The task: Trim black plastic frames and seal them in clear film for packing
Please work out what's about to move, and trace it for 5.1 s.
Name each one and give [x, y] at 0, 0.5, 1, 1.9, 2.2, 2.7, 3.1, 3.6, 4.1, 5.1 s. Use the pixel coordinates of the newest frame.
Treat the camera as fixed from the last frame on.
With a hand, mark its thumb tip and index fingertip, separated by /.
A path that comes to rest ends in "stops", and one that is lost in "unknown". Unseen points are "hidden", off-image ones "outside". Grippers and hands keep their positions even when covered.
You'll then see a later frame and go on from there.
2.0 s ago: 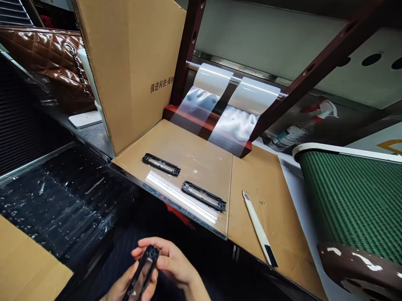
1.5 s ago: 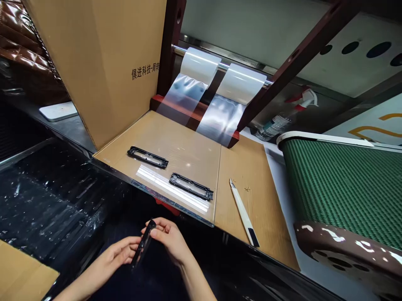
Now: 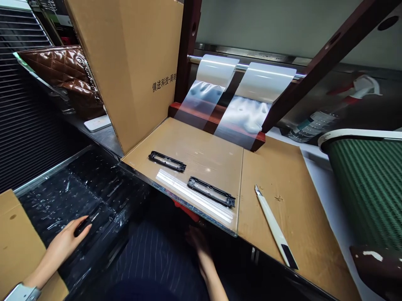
black plastic frame: [211, 191] [211, 191] [211, 191] [210, 188] [210, 187] [208, 194] [201, 216] [200, 214] [210, 218] [205, 214]
roll of clear film: [254, 100] [254, 100] [254, 100] [254, 100] [254, 100] [254, 101] [255, 109] [253, 109] [252, 106] [249, 106]
left hand: [90, 224]/[88, 217] [91, 227]/[86, 215] [106, 216]/[102, 200] [202, 187]/[201, 168] [201, 182]/[201, 167] [194, 190]/[199, 173] [174, 209]/[176, 194] [180, 206]/[179, 207] [179, 206]/[178, 210] [176, 205]/[175, 210]
right hand: [191, 227]/[188, 226] [192, 231]/[188, 232] [179, 256]/[176, 245] [220, 200]/[222, 176] [225, 197]/[224, 175] [224, 207]/[219, 182] [223, 235]/[218, 209] [214, 231]/[209, 205] [213, 227]/[213, 212] [209, 224]/[209, 210]

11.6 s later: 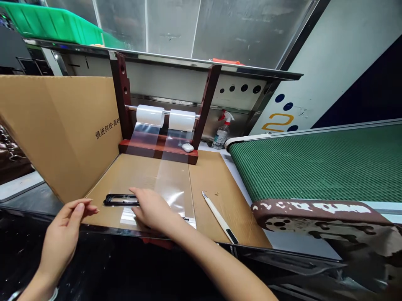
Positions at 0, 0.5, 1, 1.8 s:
left hand: [88, 203]/[89, 203] [81, 212]/[89, 210] [115, 198]/[112, 182] [109, 202]/[112, 186]
right hand: [134, 210]/[129, 189] [130, 210]/[125, 189] [132, 201]/[129, 183] [139, 206]/[133, 188]

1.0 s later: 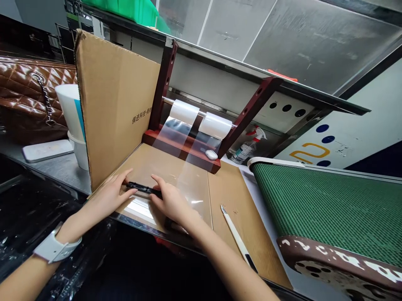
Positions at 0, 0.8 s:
left hand: [136, 188]/[133, 170] [128, 190]/[132, 173]
right hand: [152, 196]/[151, 176] [159, 204]/[155, 183]

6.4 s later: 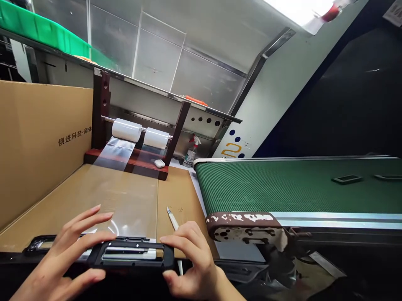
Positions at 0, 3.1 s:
black plastic frame: [129, 255] [73, 266]
white utility knife: [175, 227] [163, 268]
left hand: [99, 265]/[110, 236] [93, 271]/[92, 248]
right hand: [163, 274]/[162, 241] [155, 278]/[145, 265]

